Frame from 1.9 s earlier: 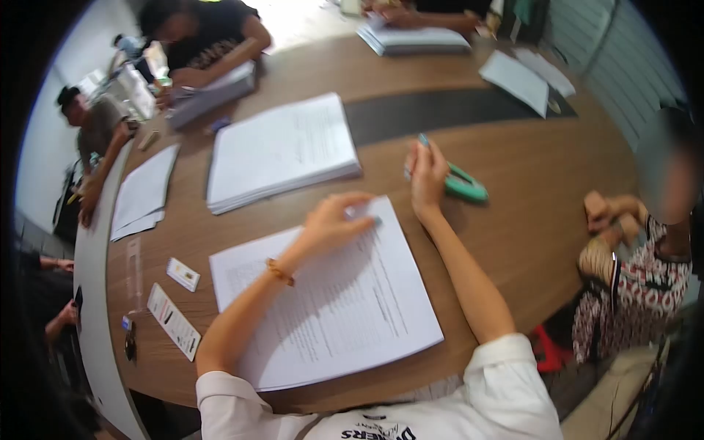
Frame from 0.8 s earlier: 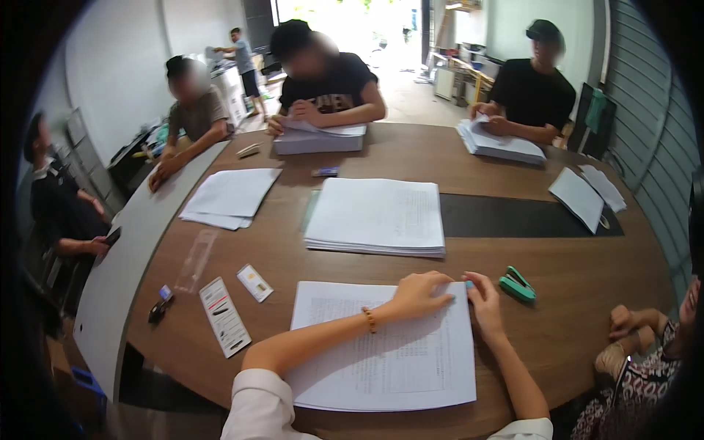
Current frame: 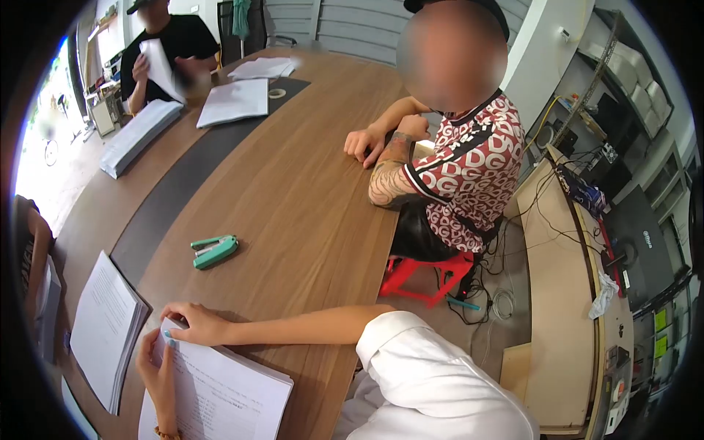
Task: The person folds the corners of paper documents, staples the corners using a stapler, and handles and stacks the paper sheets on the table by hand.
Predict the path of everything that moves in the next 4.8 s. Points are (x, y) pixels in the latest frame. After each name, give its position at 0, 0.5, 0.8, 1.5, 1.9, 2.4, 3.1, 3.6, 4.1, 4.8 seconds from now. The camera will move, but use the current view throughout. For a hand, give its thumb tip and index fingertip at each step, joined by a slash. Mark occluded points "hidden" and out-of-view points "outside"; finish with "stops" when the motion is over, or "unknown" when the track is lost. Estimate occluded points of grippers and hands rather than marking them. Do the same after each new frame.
thin set of printed sheets: (220, 398) (213, 423) (214, 421) (215, 419) (214, 428) (203, 421) (202, 419) (196, 413) stops
left hand: (169, 348)/(161, 333) (176, 350)/(159, 334) (179, 348)/(162, 327) (181, 349)/(164, 327) (181, 350)/(161, 327) (178, 355)/(159, 330) (175, 356)/(162, 353) (174, 354)/(160, 351) (179, 360)/(169, 357) (177, 359)/(170, 355)
right hand: (172, 336)/(168, 321) (175, 334)/(167, 324) (178, 326)/(171, 318) (178, 325)/(169, 313) (192, 339)/(170, 319) (191, 347)/(174, 324) (195, 350)/(173, 326) (198, 342)/(168, 337) (201, 344)/(173, 328) (202, 343)/(173, 326)

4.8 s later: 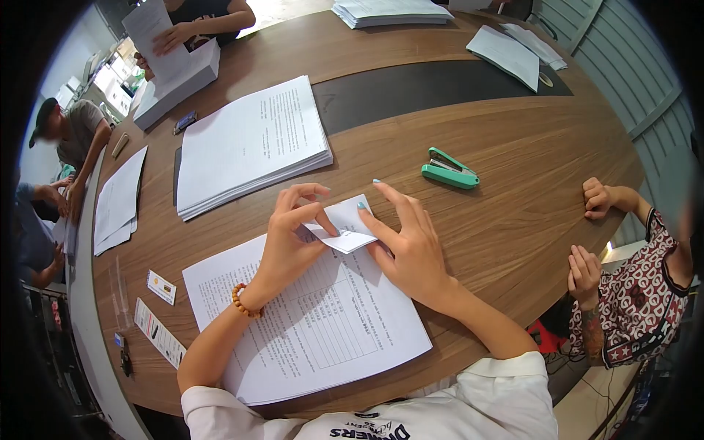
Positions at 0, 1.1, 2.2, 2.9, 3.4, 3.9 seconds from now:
left hand: (332, 239)/(332, 232) (330, 243)/(329, 233) (336, 235)/(332, 213) (325, 215)/(344, 189) stops
right hand: (375, 245)/(363, 210) (373, 242)/(369, 212) (373, 231)/(365, 201) (373, 215)/(366, 199) (372, 217)/(366, 190) (371, 218)/(367, 190)

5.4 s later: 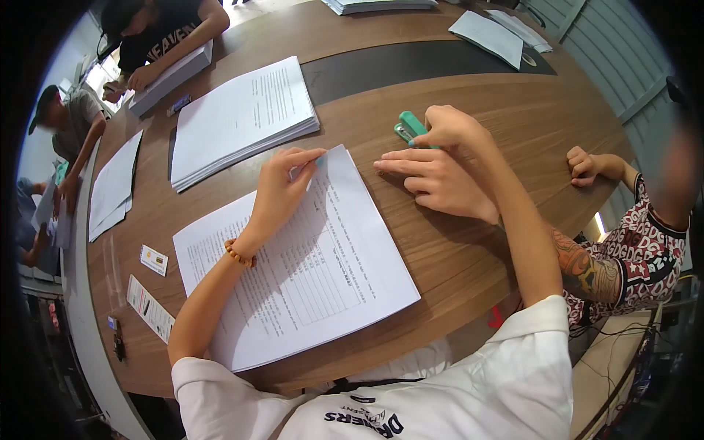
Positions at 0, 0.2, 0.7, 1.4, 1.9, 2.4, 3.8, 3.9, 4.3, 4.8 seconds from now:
green stapler: (414, 130) (422, 98) (370, 138) (343, 150) (344, 146) (362, 136) (455, 141) (454, 142) (454, 139) (445, 141)
thin set of printed sheets: (299, 262) (299, 262) (298, 266) (295, 270) (296, 269) (296, 267) (211, 69) (240, 102) (241, 111) (243, 113)
left hand: (312, 165)/(322, 151) (313, 165)/(323, 153) (313, 164)/(322, 151) (319, 162)/(328, 152) (320, 162)/(326, 153) (320, 160)/(325, 152) (221, 99)/(235, 78) (253, 128)/(265, 116) (247, 140)/(257, 126) (251, 139)/(262, 126)
right hand: (417, 141)/(435, 140) (416, 109)/(425, 102) (372, 164)/(381, 139) (343, 169)/(379, 152) (346, 167)/(375, 147) (358, 160)/(383, 140) (468, 118)/(441, 136) (466, 119)/(440, 136) (466, 118)/(441, 135) (449, 129)/(436, 139)

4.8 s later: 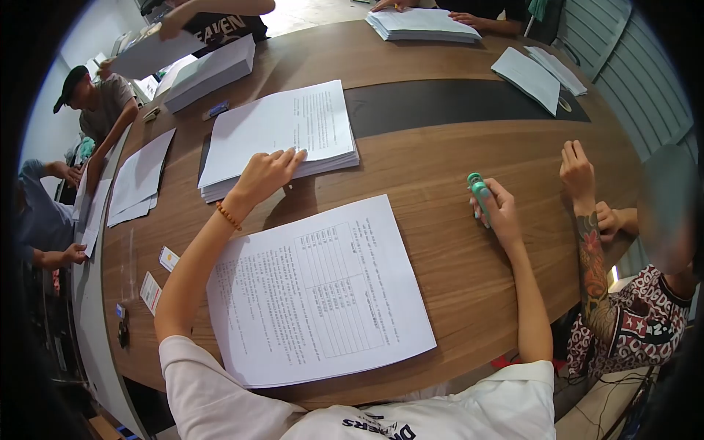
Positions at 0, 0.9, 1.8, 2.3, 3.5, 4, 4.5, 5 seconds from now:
green stapler: (480, 196) (470, 209) stops
left hand: (287, 162)/(300, 152) (336, 239)/(340, 200) (316, 243)/(326, 206) (319, 239)/(331, 203) (361, 186)/(363, 184) (372, 188)/(364, 190) (368, 178)/(362, 187) (379, 307)/(382, 253)
right hand: (485, 186)/(471, 190) (401, 231)/(402, 199) (371, 238)/(386, 202) (371, 246)/(388, 200) (448, 204)/(431, 188) (469, 357)/(493, 309) (465, 335)/(485, 301) (487, 241)/(448, 194)

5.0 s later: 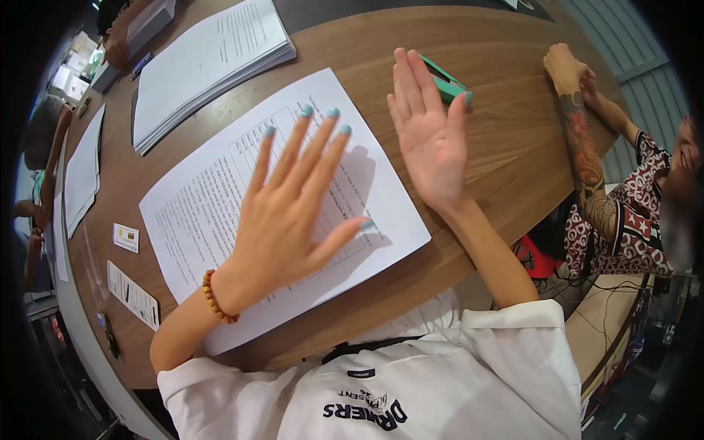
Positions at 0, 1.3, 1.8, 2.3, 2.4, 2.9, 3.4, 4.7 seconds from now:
stack of printed sheets: (280, 209) (280, 209) (274, 213) (273, 214) (272, 214) (269, 213) stops
left hand: (347, 203)/(334, 127) (86, 221)/(112, 166) (112, 196)/(142, 171) (122, 193)/(152, 198) (121, 193)/(152, 199) (124, 191)/(158, 182) (104, 177)/(136, 160) (285, 102)/(280, 74)
right hand: (472, 94)/(409, 53) (373, 16)/(342, 5) (347, 26)/(301, 35) (347, 34)/(301, 88) (343, 36)/(301, 87) (348, 43)/(305, 84) (373, 26)/(330, 38) (355, 115)/(363, 69)

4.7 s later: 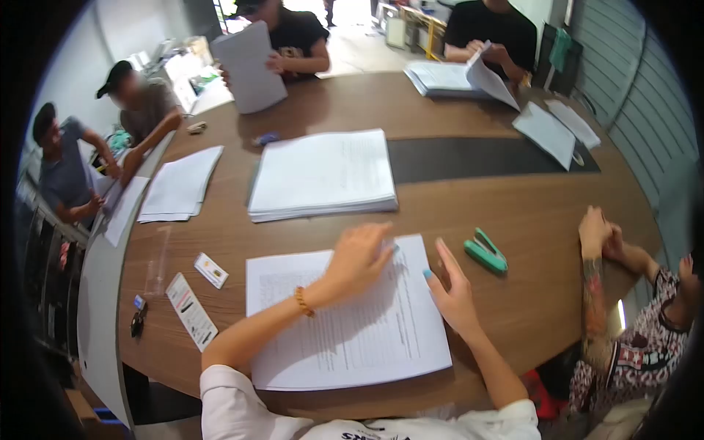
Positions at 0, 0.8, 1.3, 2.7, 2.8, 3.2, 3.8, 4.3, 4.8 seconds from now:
left hand: (387, 248)/(389, 226) (394, 257)/(406, 232) (392, 258)/(402, 247) (393, 257)/(400, 243) (391, 258)/(399, 248) (395, 255)/(400, 240) (390, 260)/(396, 253) stops
right hand: (428, 272)/(441, 239) (411, 287)/(429, 251) (410, 283)/(427, 245) (414, 273)/(425, 243) (414, 275)/(425, 243) (418, 272)/(417, 248) (418, 272)/(417, 250) (419, 270)/(422, 248) (420, 269)/(424, 245)

